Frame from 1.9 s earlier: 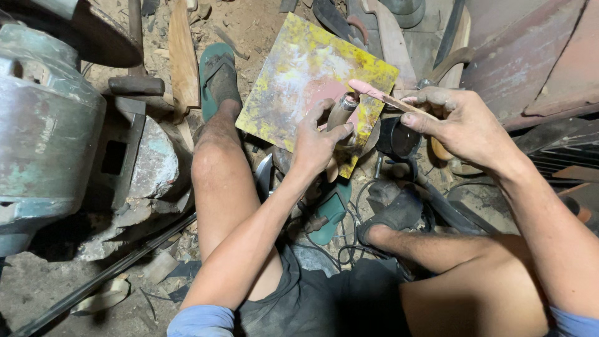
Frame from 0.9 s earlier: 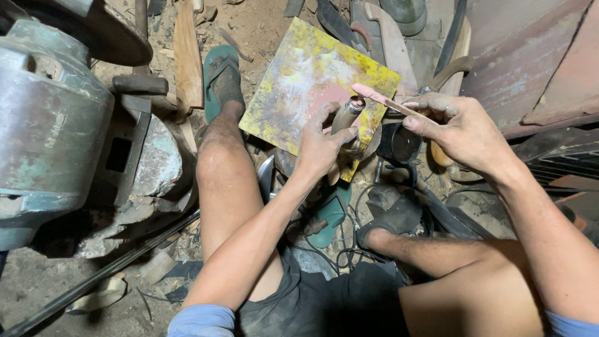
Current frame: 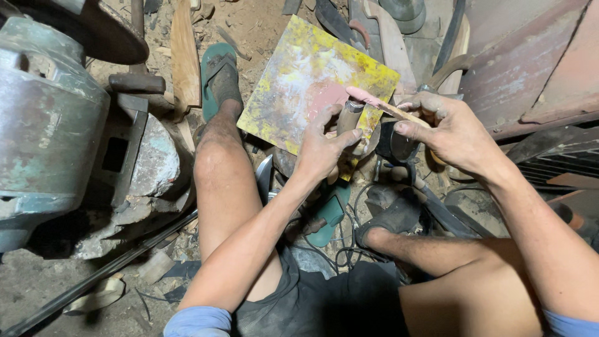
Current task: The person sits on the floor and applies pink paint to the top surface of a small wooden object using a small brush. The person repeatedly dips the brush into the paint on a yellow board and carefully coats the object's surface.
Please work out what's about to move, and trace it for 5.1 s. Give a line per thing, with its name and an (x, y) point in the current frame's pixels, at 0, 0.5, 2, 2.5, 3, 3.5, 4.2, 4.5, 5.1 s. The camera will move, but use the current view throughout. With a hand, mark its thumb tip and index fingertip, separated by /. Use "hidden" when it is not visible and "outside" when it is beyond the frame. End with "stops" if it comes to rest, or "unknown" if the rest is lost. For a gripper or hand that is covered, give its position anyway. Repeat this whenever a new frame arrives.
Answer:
wooden handle with metal ferrule: (348, 122) (345, 120) (347, 121) (347, 119) (348, 120) (343, 114) (303, 102) stops
pink-tipped wooden applicator stick: (390, 109) (391, 111) (395, 109) (398, 106) (399, 96) (401, 88) (368, 121) (368, 124) (350, 140)
left hand: (359, 134)/(345, 102) (356, 131)/(347, 108) (357, 134)/(346, 103) (357, 134)/(347, 107) (357, 134)/(343, 108) (353, 128)/(343, 111) (315, 112)/(303, 94) stops
right hand: (398, 129)/(395, 111) (402, 132)/(399, 114) (415, 116)/(408, 129) (410, 126)/(416, 111) (420, 104)/(409, 118) (409, 110)/(410, 109) (377, 131)/(379, 117) (376, 135)/(376, 124) (360, 149)/(353, 140)

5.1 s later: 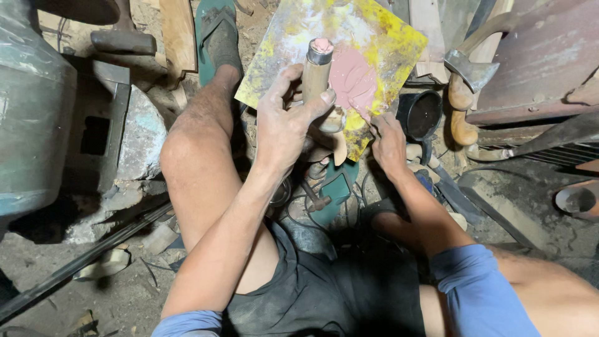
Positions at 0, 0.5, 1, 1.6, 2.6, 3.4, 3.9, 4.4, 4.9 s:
wooden handle with metal ferrule: (316, 81) (316, 83) (324, 86) (343, 84) (378, 94) (379, 96) stops
pink-tipped wooden applicator stick: (369, 121) (365, 121) (387, 103) (415, 85) (457, 90) (456, 88) (454, 92) (447, 92) (440, 93)
left hand: (329, 97)/(316, 71) (329, 97)/(315, 71) (337, 100)/(325, 72) (354, 98)/(335, 72) (388, 108)/(370, 77) (389, 111)/(372, 79) stops
right hand: (379, 131)/(373, 121) (375, 128)/(372, 119) (392, 119)/(396, 109) (422, 106)/(422, 96) (484, 100)/(467, 115) (467, 112)/(474, 92) (466, 116)/(472, 94) (463, 119)/(470, 96) (453, 118)/(458, 99)

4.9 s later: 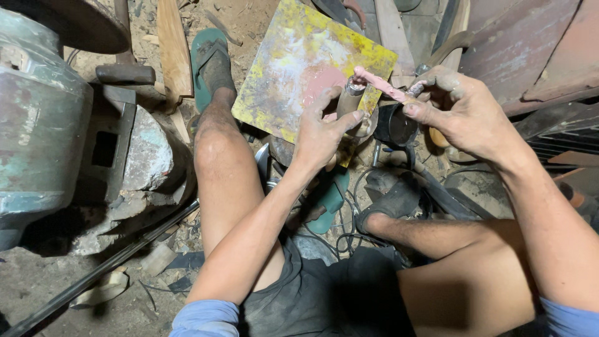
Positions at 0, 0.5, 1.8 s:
pink-tipped wooden applicator stick: (395, 93) (392, 94) (412, 90)
right hand: (408, 112)/(411, 96) (408, 115)/(412, 95) (433, 101)/(427, 98)

